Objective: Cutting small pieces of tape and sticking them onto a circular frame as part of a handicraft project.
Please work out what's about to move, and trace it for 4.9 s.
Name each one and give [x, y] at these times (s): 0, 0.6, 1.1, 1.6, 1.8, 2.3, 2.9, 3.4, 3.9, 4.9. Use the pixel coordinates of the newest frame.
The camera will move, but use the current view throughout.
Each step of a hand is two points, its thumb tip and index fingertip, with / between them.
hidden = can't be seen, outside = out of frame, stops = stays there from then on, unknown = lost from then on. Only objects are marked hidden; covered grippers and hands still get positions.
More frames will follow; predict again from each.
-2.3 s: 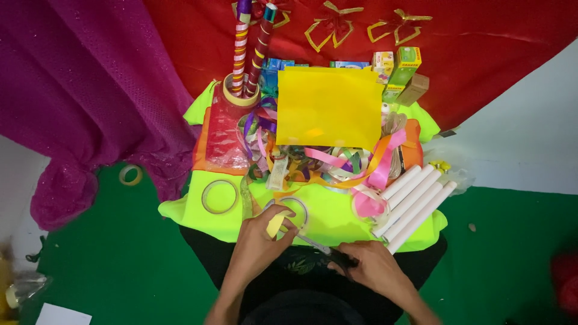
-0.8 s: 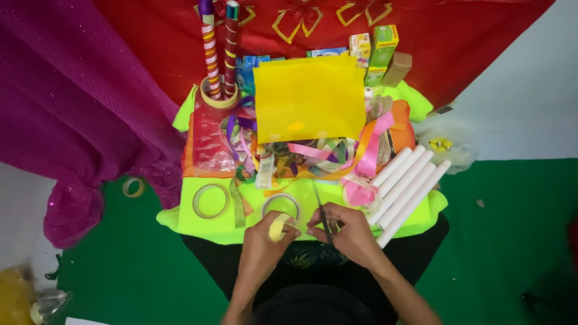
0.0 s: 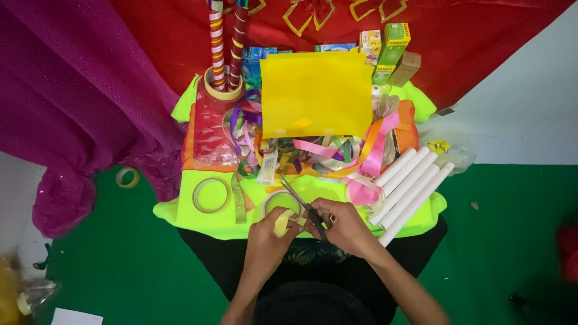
black-handled scissors: [306, 207] [298, 197] [291, 197] [289, 197] [311, 193] [328, 229] [337, 225] [338, 245] [335, 255] [333, 252]
yellow masking tape roll: [283, 223] [259, 224] [255, 229] [254, 229] [257, 223] [304, 244] [304, 246] [287, 243] stops
left hand: [299, 229]/[295, 216] [275, 222]/[269, 217] [272, 227]/[268, 221] [268, 225]/[268, 221] [258, 229]/[270, 219] [300, 257]/[316, 235] [307, 251]/[320, 241] [303, 236]/[310, 249] stops
right hand: [305, 232]/[306, 219] [309, 218]/[305, 209] [308, 218]/[304, 204] [307, 213]/[306, 200] [305, 215]/[320, 204] [315, 245]/[321, 222] [316, 252]/[321, 234] [333, 283]/[332, 257] [335, 289]/[332, 268] [331, 280]/[333, 267]

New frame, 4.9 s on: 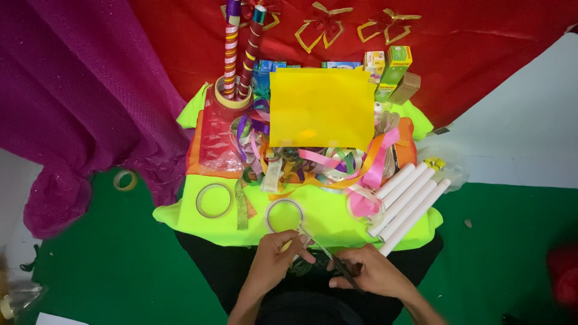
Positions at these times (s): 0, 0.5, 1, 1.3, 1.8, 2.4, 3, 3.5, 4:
black-handled scissors: [332, 258] [332, 256] [332, 257] [331, 256] [329, 228] [315, 207] [301, 197] [305, 196] [332, 256]
yellow masking tape roll: [287, 245] [285, 246] [271, 231] [274, 230] [284, 234] [277, 229] [266, 231] [268, 231] [294, 240]
left hand: [303, 240]/[310, 254] [300, 240]/[308, 251] [290, 239]/[288, 228] [292, 239]/[290, 224] [301, 241]/[297, 225] [293, 232]/[289, 221] [278, 232]/[279, 223] [274, 232]/[283, 225] [292, 235]/[304, 236]
right hand: [330, 286]/[332, 273] [331, 280]/[333, 269] [353, 274]/[339, 247] [354, 274]/[339, 245] [312, 244]/[315, 229] [309, 229]/[308, 218] [307, 218]/[308, 209] [310, 217]/[312, 200] [331, 294]/[338, 273]

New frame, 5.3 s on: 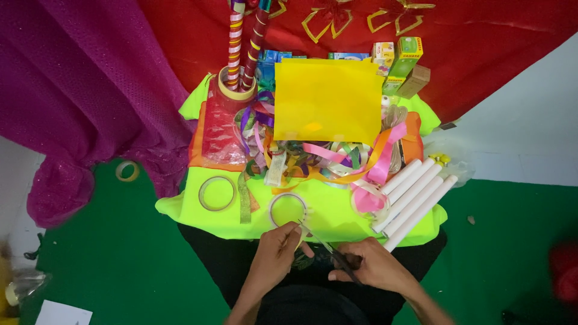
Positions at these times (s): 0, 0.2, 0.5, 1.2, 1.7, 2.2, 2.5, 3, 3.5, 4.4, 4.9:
black-handled scissors: [332, 252] [332, 252] [332, 252] [330, 249] [331, 253] [337, 248] [332, 221] [310, 211] [301, 187] [290, 194] [327, 198]
yellow masking tape roll: [298, 238] [298, 238] [298, 238] [269, 227] [275, 226] [271, 222] [284, 228] [284, 227] [264, 224] [264, 227] [278, 235]
left hand: [298, 231]/[309, 240] [298, 232]/[309, 240] [297, 232]/[306, 245] [285, 228]/[285, 218] [292, 235]/[290, 213] [291, 228]/[287, 210] [302, 234]/[299, 215] [301, 232]/[298, 214] [281, 225]/[279, 211] [278, 224]/[279, 213] [274, 237]/[291, 218]
right hand: [330, 280]/[346, 271] [330, 279]/[345, 269] [329, 277]/[348, 271] [337, 269]/[344, 259] [341, 270]/[339, 253] [335, 271]/[344, 262] [318, 236]/[318, 222] [309, 234]/[307, 220] [311, 207]/[309, 196] [316, 205]/[304, 192] [319, 221]/[321, 206]

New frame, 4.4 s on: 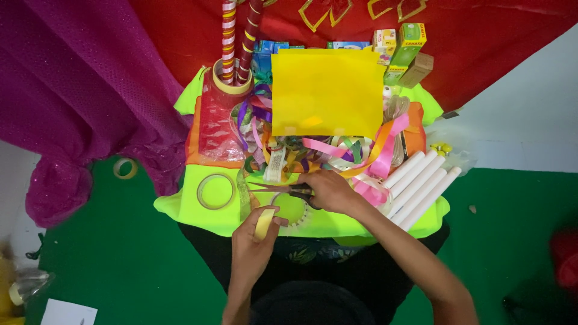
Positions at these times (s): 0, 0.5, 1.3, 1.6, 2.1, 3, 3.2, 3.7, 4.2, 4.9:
black-handled scissors: [290, 190] [328, 193] [319, 213] [325, 212] [338, 233] [337, 245] [337, 245] [336, 245] [336, 245] [335, 250]
yellow masking tape roll: [264, 224] [278, 232] [307, 237] [306, 234] [292, 232] [290, 233] [290, 234] [290, 234] [289, 236] [290, 239]
left hand: [278, 221]/[279, 210] [275, 234]/[291, 214] [313, 246]/[316, 218] [310, 239]/[320, 222] [306, 226]/[312, 237] [306, 226]/[315, 234] [306, 226]/[315, 235] [307, 226]/[316, 235] [305, 227]/[313, 239] [308, 232]/[317, 246]
right hand: [316, 201]/[303, 187] [319, 217]/[321, 201] [317, 236]/[314, 218] [316, 238]/[316, 222] [332, 268]/[332, 244] [336, 280]/[340, 262] [336, 278]/[340, 262] [336, 275]/[340, 263] [333, 272]/[353, 262] [338, 285]/[340, 275]

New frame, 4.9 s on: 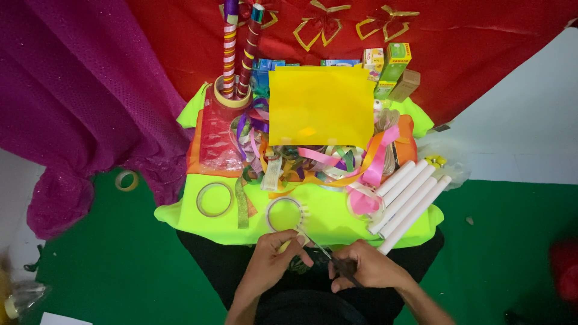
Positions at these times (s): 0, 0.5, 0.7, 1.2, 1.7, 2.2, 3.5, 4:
black-handled scissors: [330, 256] [327, 257] [327, 257] [329, 250] [327, 252] [339, 227] [291, 182] [285, 182]
yellow masking tape roll: [285, 245] [285, 246] [285, 245] [269, 238] [273, 231] [273, 230] [253, 227] [255, 227]
left hand: [303, 238]/[311, 251] [302, 240]/[309, 259] [302, 240]/[310, 254] [284, 234]/[294, 233] [292, 241]/[289, 228] [292, 235]/[289, 224] [266, 224]/[268, 220] [263, 224]/[269, 221]
right hand: [333, 291]/[335, 282] [327, 288]/[334, 281] [326, 286]/[334, 280] [331, 268]/[338, 255] [352, 265]/[343, 246] [321, 240]/[323, 228] [303, 202]/[297, 186] [308, 200]/[293, 178]

